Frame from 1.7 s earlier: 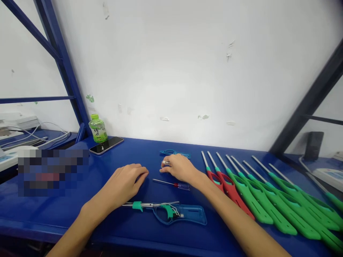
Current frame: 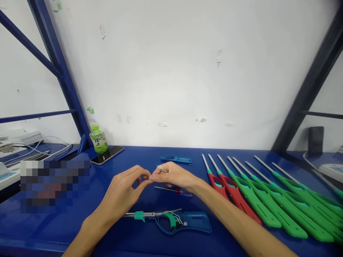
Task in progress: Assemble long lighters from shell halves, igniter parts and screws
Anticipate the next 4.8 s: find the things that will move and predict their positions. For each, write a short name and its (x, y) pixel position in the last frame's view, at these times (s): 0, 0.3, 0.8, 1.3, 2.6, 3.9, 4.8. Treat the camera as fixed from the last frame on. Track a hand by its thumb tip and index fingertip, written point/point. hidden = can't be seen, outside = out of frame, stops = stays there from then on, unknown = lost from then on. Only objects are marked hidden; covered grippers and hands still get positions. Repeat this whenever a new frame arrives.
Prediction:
clear gas reservoir with valve: (162, 169) (164, 169) (164, 169) (157, 164) (152, 170) (159, 170) (193, 205)
left hand: (150, 177)/(150, 179) (151, 180)/(153, 183) (152, 180)/(153, 183) (146, 171)/(147, 175) (141, 170)/(147, 173) (148, 172)/(151, 174) (175, 205)/(179, 213)
right hand: (146, 179)/(153, 184) (148, 187)/(158, 182) (149, 186)/(160, 179) (151, 164)/(153, 172) (147, 178)/(146, 183) (155, 175)/(155, 178) (193, 208)/(186, 205)

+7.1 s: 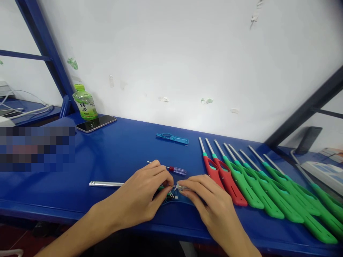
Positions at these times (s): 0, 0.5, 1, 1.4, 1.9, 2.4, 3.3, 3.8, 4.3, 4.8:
left hand: (170, 185)/(171, 192) (170, 187)/(172, 195) (172, 183)/(173, 191) (172, 186)/(175, 194) (174, 187)/(174, 192) (171, 183)/(174, 191) (172, 182)/(175, 186) (173, 181)/(175, 188) (161, 183)/(164, 187) (160, 182)/(162, 190)
right hand: (185, 189)/(178, 185) (186, 190)/(177, 188) (187, 188)/(181, 184) (187, 188)/(182, 191) (186, 188)/(180, 186) (187, 188)/(180, 182) (187, 185)/(181, 179) (186, 188)/(180, 182) (186, 188)/(180, 185) (185, 189)/(179, 186)

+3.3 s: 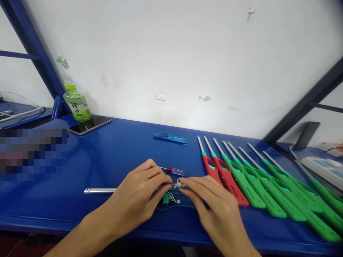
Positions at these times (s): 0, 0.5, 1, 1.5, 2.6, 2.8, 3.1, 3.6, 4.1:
clear gas reservoir with valve: (182, 184) (181, 188) (183, 188) (182, 189) (184, 194) stops
left hand: (170, 184)/(173, 188) (171, 184)/(174, 191) (158, 186)/(162, 190) (158, 185)/(160, 193) (149, 186)/(160, 196) (154, 182)/(157, 194) (149, 188)/(154, 189) (144, 187)/(144, 199) (144, 183)/(147, 195)
right hand: (186, 188)/(179, 181) (185, 191)/(178, 185) (185, 191)/(179, 187) (184, 191)/(178, 188) (187, 195)/(178, 191) (188, 196)/(178, 191) stops

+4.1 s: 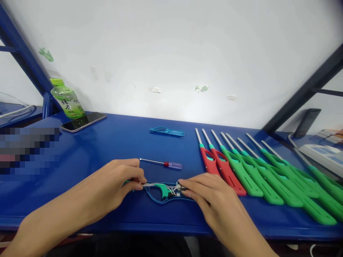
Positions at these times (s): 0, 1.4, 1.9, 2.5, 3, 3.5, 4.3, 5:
right hand: (187, 188)/(176, 184) (189, 185)/(177, 189) (189, 186)/(175, 185) (187, 187)/(180, 192) (185, 189)/(183, 190) (186, 189)/(186, 192) (192, 189)/(184, 196) (190, 182)/(187, 186)

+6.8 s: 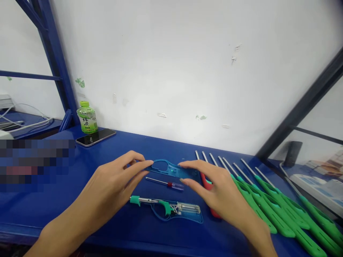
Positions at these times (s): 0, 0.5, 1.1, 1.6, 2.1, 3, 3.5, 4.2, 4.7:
blue lighter body with metal tube and green trigger: (168, 209) (168, 209) (167, 211) (166, 210) (166, 209) (178, 195) (181, 195) (181, 197) (181, 200)
blue shell cover half: (174, 170) (182, 200) (178, 209) (177, 209) (177, 209) (186, 190) (188, 190) (189, 193) (190, 195)
left hand: (144, 168)/(152, 161) (147, 191)/(162, 192) (146, 202)/(155, 206) (145, 199)/(156, 205) (143, 200)/(149, 208) (148, 181)/(158, 168) (151, 186)/(159, 186) (151, 180)/(163, 180) (153, 185)/(167, 187)
right hand: (184, 177)/(178, 166) (191, 203)/(185, 195) (185, 216)/(179, 203) (182, 217)/(177, 202) (183, 216)/(177, 201) (188, 197)/(197, 211) (191, 196)/(201, 212) (187, 198)/(201, 217) (184, 195)/(208, 225)

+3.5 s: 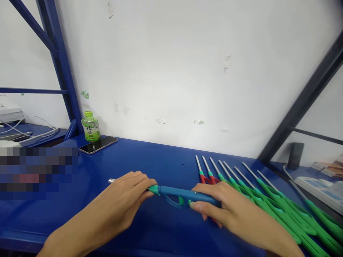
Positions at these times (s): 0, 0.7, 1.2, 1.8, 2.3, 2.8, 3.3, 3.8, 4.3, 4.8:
blue lighter body with metal tube and green trigger: (179, 199) (178, 201) (179, 204) (168, 178) (161, 178) (154, 189) (156, 204) (153, 202) (151, 199) (150, 198)
blue shell cover half: (186, 194) (186, 196) (186, 198) (175, 175) (168, 184) hidden hidden hidden hidden hidden
tiny silver screw: (183, 163) (183, 163) (183, 163) (183, 163) (183, 163) (183, 163) (183, 163) (183, 164) (182, 169) (178, 195)
left hand: (151, 192)/(159, 191) (150, 184)/(162, 184) (152, 190)/(165, 192) (144, 178)/(149, 171) (150, 189)/(155, 167) (144, 195)/(151, 182) (145, 208)/(154, 194) (143, 208)/(151, 198) (142, 206)/(147, 198) (142, 204)/(146, 198)
right hand: (189, 200)/(199, 217) (184, 202)/(199, 221) (182, 199)/(206, 230) (198, 178)/(191, 180) (194, 182)/(180, 175) (191, 163)/(190, 159) (183, 166)/(183, 160) (182, 166)/(182, 159) (179, 171)/(180, 171) (178, 193)/(180, 199)

